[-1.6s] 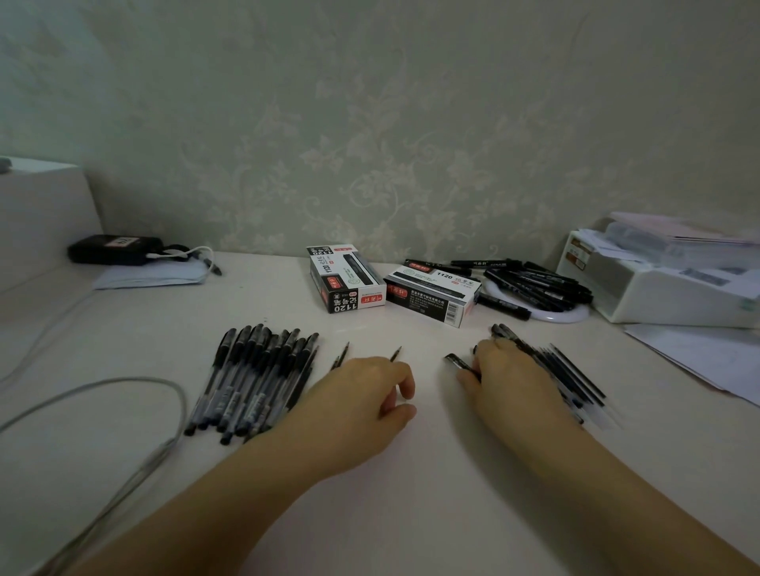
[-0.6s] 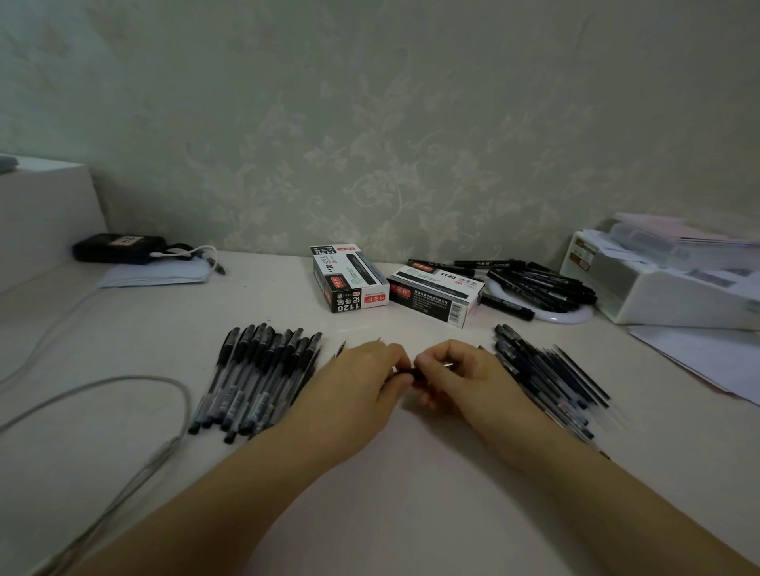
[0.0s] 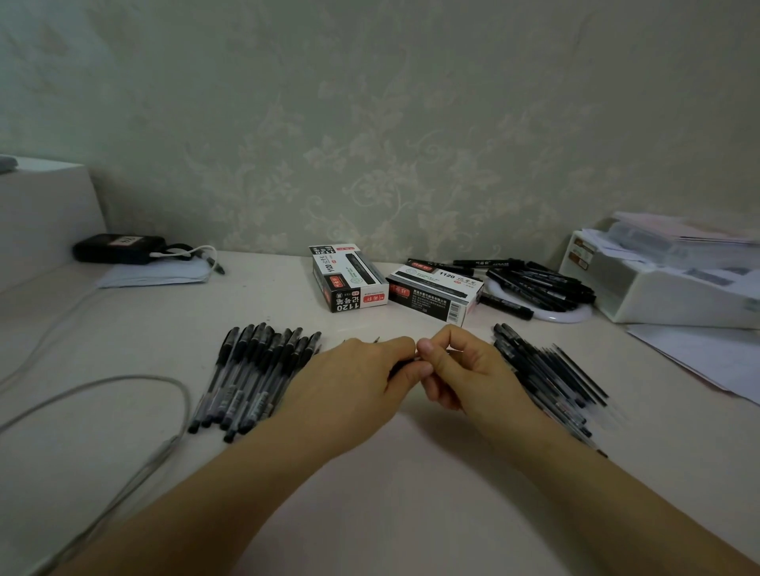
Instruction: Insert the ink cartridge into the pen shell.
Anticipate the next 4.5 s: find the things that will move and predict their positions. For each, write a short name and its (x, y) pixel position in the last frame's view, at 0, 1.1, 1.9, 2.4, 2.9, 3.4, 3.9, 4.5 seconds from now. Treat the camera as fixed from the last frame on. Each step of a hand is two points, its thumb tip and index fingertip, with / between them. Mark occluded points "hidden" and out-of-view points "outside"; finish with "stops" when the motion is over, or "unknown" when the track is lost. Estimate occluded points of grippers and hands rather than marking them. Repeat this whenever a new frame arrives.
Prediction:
pen cap with black clip: hidden (438, 375) (441, 392) stops
small metal pen tip cone: hidden (412, 348) (423, 358) (419, 351) (421, 359) (421, 354) (437, 342) (424, 362)
left hand: (429, 362)/(412, 370) (402, 353)/(389, 356) (418, 361)/(403, 363) (411, 351)/(401, 359) (417, 359)/(407, 363) (414, 354)/(417, 349) (408, 351)/(422, 341) (401, 348)/(418, 338)
right hand: (418, 342)/(421, 366) (428, 372)/(423, 367) (427, 346)/(420, 366) (423, 344)/(415, 352) (423, 348)/(419, 356) (424, 351)/(419, 352) (431, 348)/(427, 339) (417, 382)/(408, 376)

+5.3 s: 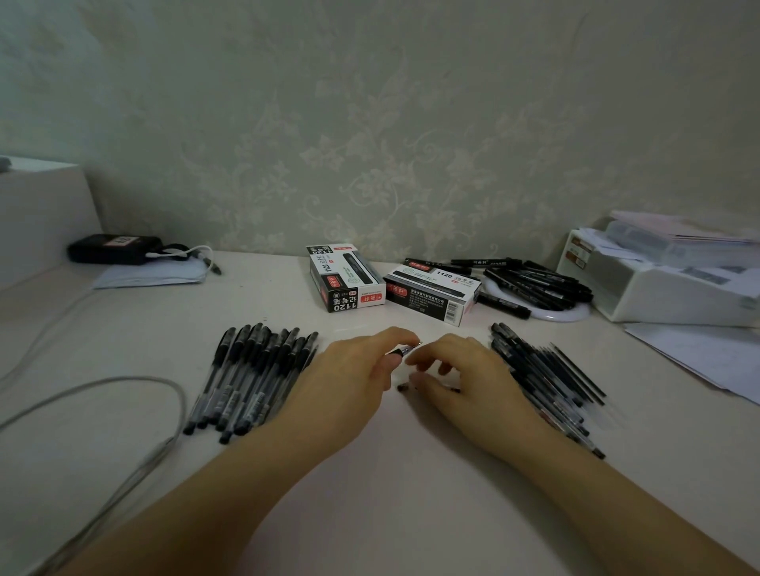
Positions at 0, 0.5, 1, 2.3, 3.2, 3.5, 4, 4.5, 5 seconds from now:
clear gel pen with black grip: (398, 353) (402, 349) (398, 351) (343, 358) (387, 355) (387, 351) (391, 354) (383, 349) (384, 353)
thin ink cartridge: (419, 341) (423, 339) (461, 323) hidden hidden hidden hidden hidden hidden
thin black ink cartridge: hidden hidden hidden (361, 358) (466, 322) (466, 323) (456, 328) (414, 333) (412, 339)
left hand: (397, 349)/(421, 337) (408, 349)/(438, 321) (403, 349)/(427, 326) (349, 363)/(335, 369) (405, 348)/(415, 348) (406, 346)/(416, 346) (413, 350)/(423, 349) (402, 344)/(410, 342) (400, 349)/(408, 348)
right hand: (411, 373)/(403, 366) (436, 332)/(419, 333) (470, 314)/(458, 314) (441, 353)/(435, 356) (485, 309)/(464, 316) (481, 308)/(462, 316) (465, 314)/(445, 324) (407, 386)/(394, 364) (400, 384)/(383, 377)

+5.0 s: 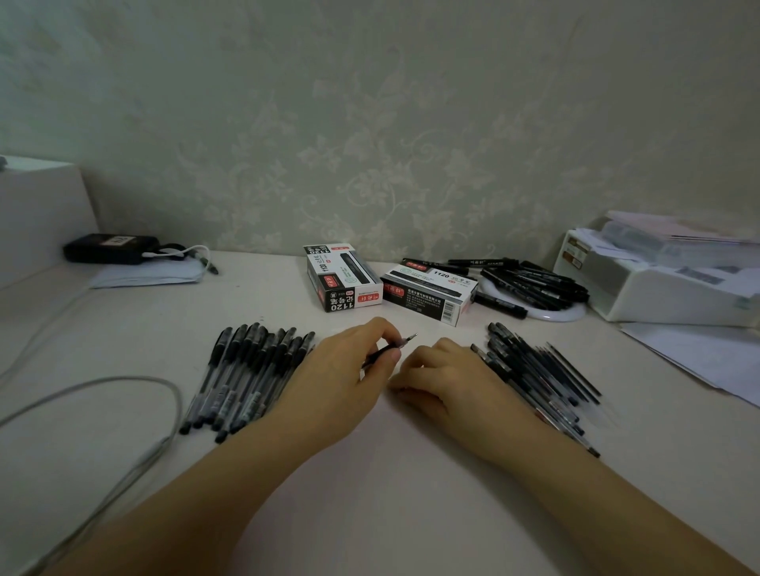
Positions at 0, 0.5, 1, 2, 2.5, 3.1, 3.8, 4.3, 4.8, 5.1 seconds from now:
clear gel pen with black grip: (380, 353) (379, 354) (384, 360) (391, 365) (391, 361) (394, 358) (381, 352) (380, 356) (384, 366) (383, 361)
pen cap with black clip: (438, 393) (438, 393) (438, 393) (438, 393) (438, 393) (438, 393) (438, 386) (438, 382) (421, 365) (420, 359)
small metal pen tip cone: (407, 375) (414, 361) (421, 347) (413, 362) (413, 360) (419, 358) (408, 345) (408, 349) (413, 363) (412, 359)
left hand: (396, 348)/(404, 347) (397, 351)/(402, 349) (404, 357)/(412, 357) (408, 365)/(415, 361) (409, 362)/(416, 357) (413, 360)/(420, 354) (395, 348)/(399, 345) (396, 353)/(401, 349) (404, 363)/(412, 362) (400, 360)/(407, 358)
right hand: (396, 383)/(380, 377) (403, 386)/(395, 380) (423, 352)/(415, 339) (418, 349)/(412, 362) (415, 353)/(415, 361) (424, 346)/(422, 369) (426, 374)/(432, 377) (439, 379)/(447, 377) (419, 368)/(417, 363) (428, 360)/(426, 351)

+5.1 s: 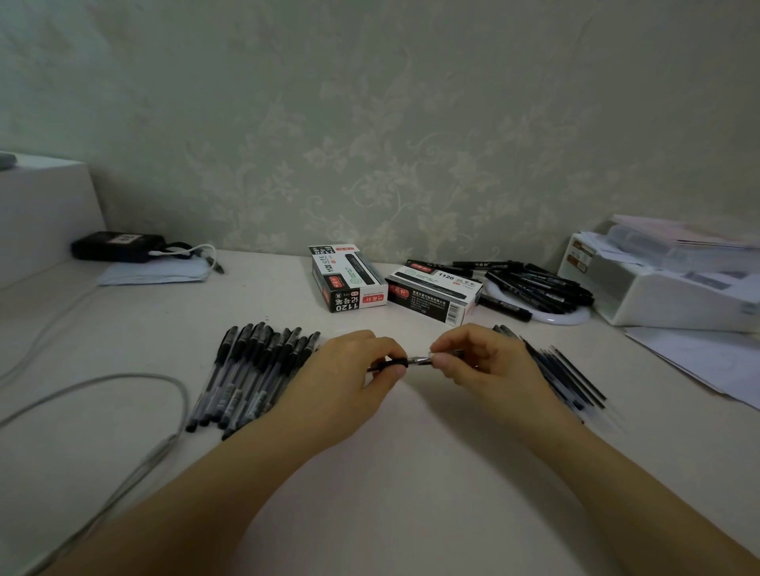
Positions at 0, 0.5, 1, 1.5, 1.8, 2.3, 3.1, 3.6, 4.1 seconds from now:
clear gel pen with black grip: (389, 362) (397, 366) (400, 365) (347, 320) (284, 328) (281, 335) (274, 355) stops
pen cap with black clip: (427, 360) (425, 368) (425, 363) (361, 310) (290, 319) (289, 323) (288, 330) stops
clear gel pen with black grip: hidden hidden hidden hidden hidden hidden (479, 374) (417, 359) (404, 356)
pen cap with black clip: hidden hidden hidden hidden hidden hidden (463, 363) (439, 346) (433, 351)
left hand: (406, 362)/(412, 359) (412, 365)/(422, 369) (415, 361)/(423, 363) (347, 317)/(349, 312) (279, 324)/(273, 325) (317, 326)/(308, 315) (391, 365)/(390, 368) (417, 359)/(401, 379) (418, 357)/(399, 367)
right hand: (433, 361)/(431, 352) (416, 372)/(414, 364) (418, 369)/(415, 361) (434, 347)/(435, 320) (429, 360)/(425, 335) (444, 358)/(440, 338) (472, 366)/(479, 366) (425, 351)/(413, 358) (420, 357)/(410, 358)

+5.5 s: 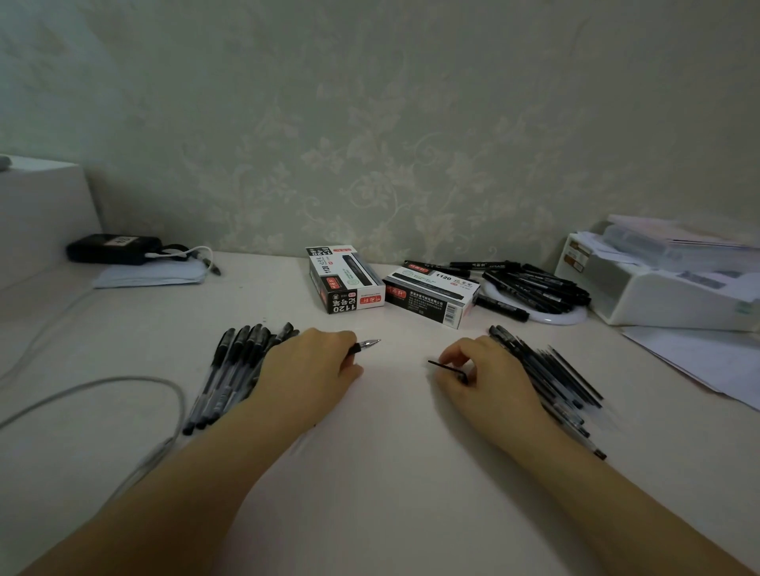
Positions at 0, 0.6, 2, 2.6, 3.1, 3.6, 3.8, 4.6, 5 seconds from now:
clear gel pen with black grip: (354, 348) (407, 369) (398, 366) (407, 362) (399, 363) (409, 355) (407, 353) (402, 353) (379, 354)
small metal pen tip cone: (369, 343) hidden (419, 361) (420, 359) (424, 375) (429, 391) stops
thin ink cartridge: hidden hidden hidden hidden (415, 357) (421, 351) (422, 349) (480, 327) (529, 339)
left hand: (366, 355)/(346, 357) (423, 366)/(408, 375) (411, 364)/(401, 374) (405, 355)/(404, 380) (398, 355)/(395, 374) (412, 355)/(407, 366) (415, 355)/(408, 363) (405, 351)/(420, 342) (394, 348)/(397, 342)
right hand: (438, 366)/(437, 362) (420, 352)/(420, 382) (415, 366)/(415, 351) (422, 364)/(421, 353) (425, 392)/(417, 390) (424, 355)/(412, 353) (425, 356)/(412, 349) (499, 308)/(485, 305) (537, 347)/(543, 361)

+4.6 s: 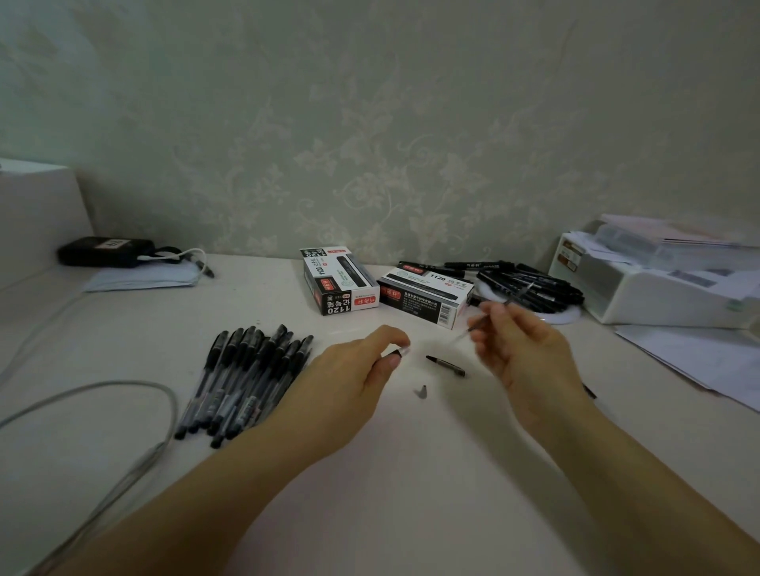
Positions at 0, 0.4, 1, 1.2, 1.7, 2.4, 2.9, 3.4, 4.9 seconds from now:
clear gel pen with black grip: (394, 354) (372, 355) (330, 361) (336, 361) (364, 345) (388, 360) (386, 361) (389, 365) (381, 377)
small metal pen tip cone: (420, 392) (420, 392) (420, 392) (420, 392) (420, 392) (420, 392) (420, 392) (420, 392) (413, 369)
thin ink cartridge: (473, 327) (522, 338) hidden hidden hidden hidden hidden hidden hidden
thin black ink cartridge: hidden hidden (343, 375) (347, 377) (399, 386) (456, 332) (462, 330) (459, 333) hidden
left hand: (397, 352)/(412, 342) (387, 349)/(390, 343) (343, 370)/(327, 375) (336, 369)/(324, 376) (401, 350)/(399, 366) (408, 355)/(430, 347) (406, 356)/(426, 351) (410, 362)/(429, 358) (406, 369)/(416, 374)
right hand: (492, 308)/(478, 305) (530, 346)/(536, 360) (456, 342)/(453, 332) (433, 354)/(425, 346) (390, 383)/(385, 386) (484, 316)/(465, 322) (488, 312)/(469, 318) (486, 314)/(467, 322) (417, 365)/(414, 362)

